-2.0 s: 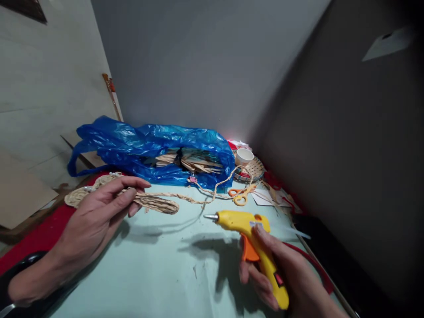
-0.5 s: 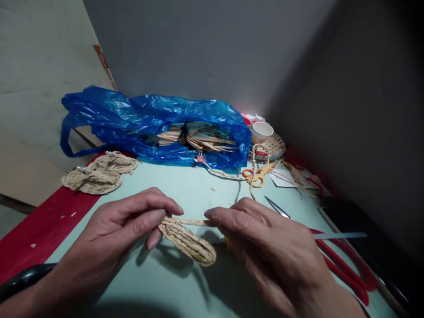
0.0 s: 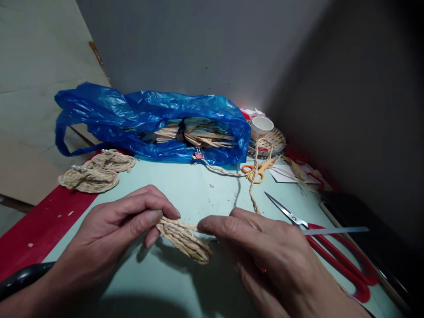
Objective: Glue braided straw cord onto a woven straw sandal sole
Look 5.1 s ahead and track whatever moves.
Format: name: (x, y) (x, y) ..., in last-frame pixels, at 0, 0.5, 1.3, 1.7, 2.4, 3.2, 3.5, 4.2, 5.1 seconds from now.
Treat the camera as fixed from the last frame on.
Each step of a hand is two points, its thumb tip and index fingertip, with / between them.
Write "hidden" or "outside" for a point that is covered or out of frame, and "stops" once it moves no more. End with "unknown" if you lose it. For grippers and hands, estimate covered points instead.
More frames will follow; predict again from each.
woven straw sandal sole: (182, 238) (180, 241) (178, 235) (179, 233) (179, 225) (188, 232) (185, 233) (182, 246) (177, 243)
left hand: (166, 207)/(174, 221) (167, 213)/(167, 227) unknown
right hand: (230, 243)/(201, 241) (226, 245)/(211, 256) (226, 249)/(210, 262) (217, 248)/(213, 261) (191, 260)/(198, 238) (205, 248)/(205, 235) (205, 252)/(204, 234) (195, 263)/(199, 246) (218, 240)/(204, 239)

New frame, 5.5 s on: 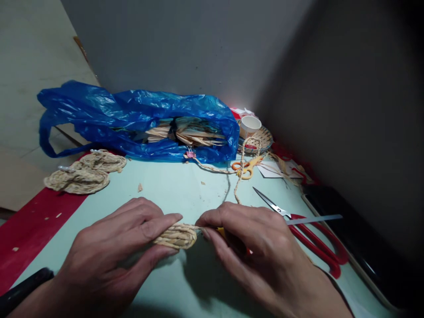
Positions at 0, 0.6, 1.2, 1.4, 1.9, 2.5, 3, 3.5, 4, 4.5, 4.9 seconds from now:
woven straw sandal sole: (170, 238) (173, 240) (175, 235) (180, 236) (179, 238) (178, 226) (171, 268) (166, 276) (155, 263) (150, 246) (158, 247)
braided straw cord: (237, 184) (236, 185) (235, 176) (234, 179) (236, 182) (236, 167) (238, 171) (237, 172) (210, 198) (210, 171) (215, 173)
left hand: (194, 251)/(199, 224) (167, 237)/(189, 225) (169, 235)/(189, 222) (170, 235)/(189, 224) (173, 235)/(190, 227) (180, 228)/(189, 217) (190, 231)/(189, 234) (189, 237)/(190, 227) (182, 220)/(182, 212) (170, 200)/(166, 191) (174, 204)/(173, 193)
right hand: (205, 230)/(195, 235) (203, 231)/(194, 239) (194, 229)/(189, 230) (192, 229)/(187, 233) (190, 225)/(185, 234) (206, 204)/(196, 209) (196, 217)/(191, 223) (198, 213)/(201, 233) (223, 190)/(212, 195) (192, 228)/(205, 253) (180, 225)/(178, 233)

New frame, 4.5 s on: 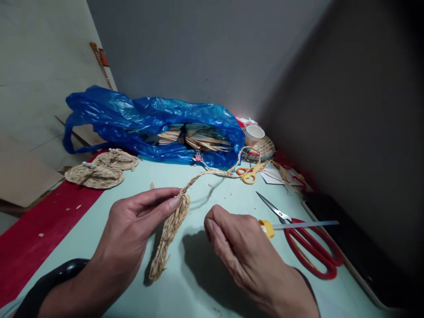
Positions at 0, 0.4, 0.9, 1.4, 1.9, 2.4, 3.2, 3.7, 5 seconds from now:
woven straw sandal sole: (168, 236) (175, 237) (177, 244) (174, 238) (184, 248) (175, 226) (181, 167) (185, 170) (207, 182)
braided straw cord: (222, 173) (226, 175) (228, 177) (227, 175) (230, 179) (225, 169) (229, 149) (229, 143) (251, 134)
left hand: (187, 196)/(181, 189) (190, 199)/(187, 191) (195, 205)/(192, 196) (194, 200)/(189, 191) (202, 207)/(196, 198) (191, 194)/(185, 187) (181, 140)/(182, 141) (195, 148)/(190, 146) (211, 170)/(220, 169)
right hand: (206, 222)/(217, 244) (195, 219)/(192, 226) (205, 225)/(209, 248) (199, 214)/(193, 220) (209, 222)/(219, 243) (237, 194)/(226, 200) (258, 174)/(268, 199) (205, 191)/(206, 180) (257, 125)/(258, 118)

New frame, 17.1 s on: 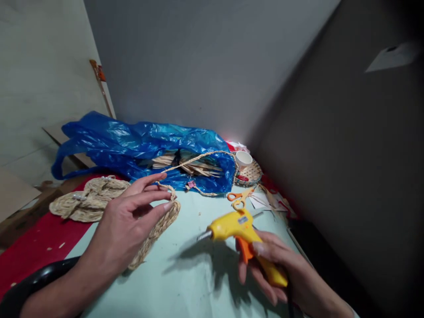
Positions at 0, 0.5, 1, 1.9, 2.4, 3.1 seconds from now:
yellow hot glue gun: (245, 231) (245, 261) stops
woven straw sandal sole: (155, 231) (180, 251) (197, 246) (187, 234) (183, 246) (181, 251)
braided straw cord: (207, 154) (227, 156) (223, 222) (282, 221) (279, 222) (277, 227)
left hand: (175, 202)/(176, 199) (187, 234)/(193, 231) (205, 233)/(217, 232) (187, 220)/(195, 216) (201, 218)/(195, 221) (202, 218)/(194, 222)
right hand: (244, 238)/(239, 262) (247, 229)/(242, 228) (238, 213)/(225, 221) (226, 239)/(212, 263) (221, 241)/(209, 246) (214, 251)/(200, 258)

